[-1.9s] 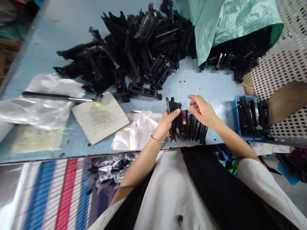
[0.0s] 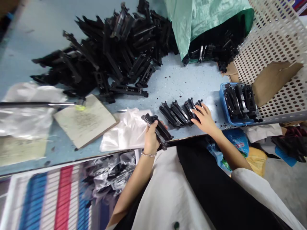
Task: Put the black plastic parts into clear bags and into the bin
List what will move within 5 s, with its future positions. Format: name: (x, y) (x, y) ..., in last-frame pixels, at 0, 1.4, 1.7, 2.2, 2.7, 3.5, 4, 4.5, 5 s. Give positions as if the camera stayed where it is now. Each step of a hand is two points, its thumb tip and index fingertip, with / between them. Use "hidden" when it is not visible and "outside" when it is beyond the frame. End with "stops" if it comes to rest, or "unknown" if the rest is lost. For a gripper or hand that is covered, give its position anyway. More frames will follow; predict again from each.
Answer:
black plastic part: (157, 130) (140, 108) (135, 104) (137, 100) (135, 100) (142, 134) (142, 136) (134, 127) (99, 202)
black plastic part: (191, 111) (184, 112) stops
black plastic part: (200, 110) (178, 114) stops
clear plastic bag: hidden (135, 126) (130, 125) (135, 123) (129, 124) (127, 123) (124, 126) (129, 125) (103, 199)
left hand: (158, 119)/(159, 122) (137, 129)/(138, 132) (130, 131)/(131, 132) (141, 127)/(142, 128) (137, 127)/(137, 128) (127, 137)/(124, 119) (118, 142)/(104, 122) (138, 148)/(134, 129) (103, 194)/(110, 187)
right hand: (192, 119)/(189, 111) (148, 120)/(147, 121) (141, 115)/(146, 117) (143, 112)/(147, 114) (142, 111)/(144, 116) (152, 131)/(150, 143) (155, 134)/(150, 148) (142, 132)/(145, 136) (164, 113)/(156, 116)

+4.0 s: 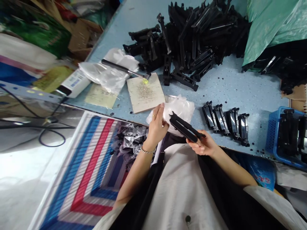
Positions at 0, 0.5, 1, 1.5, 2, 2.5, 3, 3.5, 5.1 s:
black plastic part: (186, 128) (183, 118) (135, 164) hidden hidden hidden hidden hidden hidden
black plastic part: (210, 117) (210, 117) (211, 119) (206, 95) (194, 100) (191, 128) (153, 157) hidden hidden
black plastic part: (222, 119) (222, 119) (222, 119) (222, 119) (222, 119) (222, 119) (222, 119) (216, 125) (189, 128)
clear plastic bag: (173, 112) (181, 114) (139, 164) hidden hidden hidden hidden hidden hidden
clear plastic bag: hidden hidden (180, 116) (180, 114) (180, 114) (180, 112) (154, 150) hidden hidden
left hand: (163, 123)/(162, 103) (179, 137)/(189, 121) (140, 159)/(144, 156) (183, 125)/(182, 124) (177, 119)/(180, 119) (175, 125)/(181, 111) (149, 155)/(160, 145) (161, 150)/(155, 157) (176, 131)/(185, 119)
right hand: (197, 131)/(189, 142) (187, 125)/(186, 129) (208, 115)/(199, 114) (211, 107)/(207, 104) (194, 110)/(192, 114) (194, 133)/(194, 134) (197, 130)/(191, 126) (222, 116)/(213, 116) (193, 133)/(193, 134)

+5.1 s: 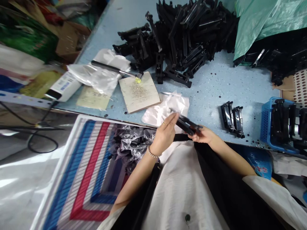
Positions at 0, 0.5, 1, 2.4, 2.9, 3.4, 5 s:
black plastic part: (185, 124) (141, 160) hidden hidden hidden hidden hidden
black plastic part: (227, 117) (230, 118) (206, 116) (189, 95) (195, 91) (186, 94) hidden
clear plastic bag: (175, 112) (142, 160) hidden hidden hidden hidden hidden
left hand: (172, 128)/(180, 114) (146, 162)/(149, 155) (167, 141)/(166, 143) (174, 116)/(175, 115) (168, 116)/(173, 115) (164, 114)/(170, 115) unknown
right hand: (189, 129)/(189, 130) (222, 113)/(213, 110) (214, 114)/(211, 113) (189, 107)/(189, 109) (195, 107)/(196, 110) (186, 106)/(188, 107) (240, 117)/(232, 114)

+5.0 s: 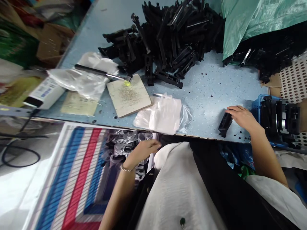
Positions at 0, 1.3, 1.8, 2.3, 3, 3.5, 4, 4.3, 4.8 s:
black plastic part: (225, 123) (201, 108) (204, 133) (211, 128) (196, 116) (183, 117) (123, 172) hidden hidden
black plastic part: (169, 79) (169, 79) (169, 79) (169, 79) (169, 79) (169, 79) (169, 79) (169, 77) (180, 104)
clear plastic bag: (181, 116) (184, 116) (190, 110) (190, 114) (194, 111) (184, 113) (136, 162) hidden hidden
right hand: (232, 115)/(224, 112) (198, 117)/(196, 117) (211, 138)/(204, 146) (216, 137)/(208, 141) (198, 131)/(196, 127) (194, 111)/(189, 110) (176, 92)/(170, 89) (177, 84)/(175, 77) (186, 121)/(185, 112)

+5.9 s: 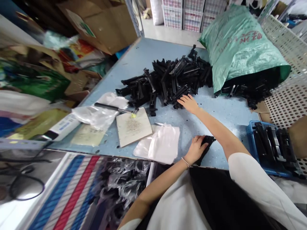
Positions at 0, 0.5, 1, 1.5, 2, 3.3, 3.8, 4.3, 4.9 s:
black plastic part: (203, 149) (215, 153) stops
black plastic part: (182, 100) (186, 131) (184, 128) (198, 143) (211, 152) stops
black plastic part: hidden hidden hidden (178, 91) (184, 127) hidden (202, 149) stops
black plastic part: hidden hidden hidden hidden hidden (181, 131) (192, 143) (192, 139) (192, 139)
black plastic part: hidden hidden hidden hidden hidden hidden (195, 87) (189, 123) (179, 126)
left hand: (206, 143)/(205, 137) (192, 130)/(192, 125) (187, 125)/(185, 121) (197, 140)/(197, 136) unknown
right hand: (184, 103)/(178, 101) (191, 125)/(190, 118) (187, 142)/(192, 142) (183, 95)/(177, 91) (188, 119)/(188, 124) (181, 150)/(187, 151) (194, 86)/(193, 92) (197, 123)/(196, 125) (184, 145)/(187, 148)

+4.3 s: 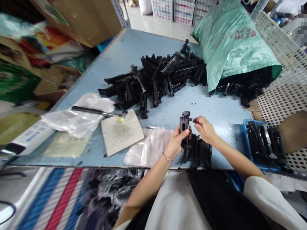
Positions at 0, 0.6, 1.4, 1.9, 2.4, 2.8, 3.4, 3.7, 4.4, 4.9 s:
black plastic part: (185, 128) (173, 132) (187, 148) stops
black plastic part: hidden hidden (159, 94) (177, 142) (174, 146) (171, 153) (157, 161) (165, 162) (170, 171) (176, 133)
clear plastic bag: hidden hidden hidden hidden hidden hidden hidden (159, 156) (161, 146) (162, 147)
left hand: (189, 129)/(188, 126) (180, 131)/(174, 127) (176, 133)/(173, 127) (180, 135)/(179, 136) (178, 140)/(178, 138) (174, 147)/(175, 144) (166, 164)/(162, 153) (167, 154)/(170, 148) (168, 152)/(172, 160) (164, 149)/(163, 152)
right hand: (192, 127)/(192, 128) (180, 151)/(183, 153) (158, 101)/(163, 102) (180, 128)/(183, 127) (182, 141)/(185, 147) (177, 167)/(181, 172) (170, 177)/(178, 183) (170, 187)/(177, 180) (184, 167)/(179, 158) (180, 148)/(178, 148)

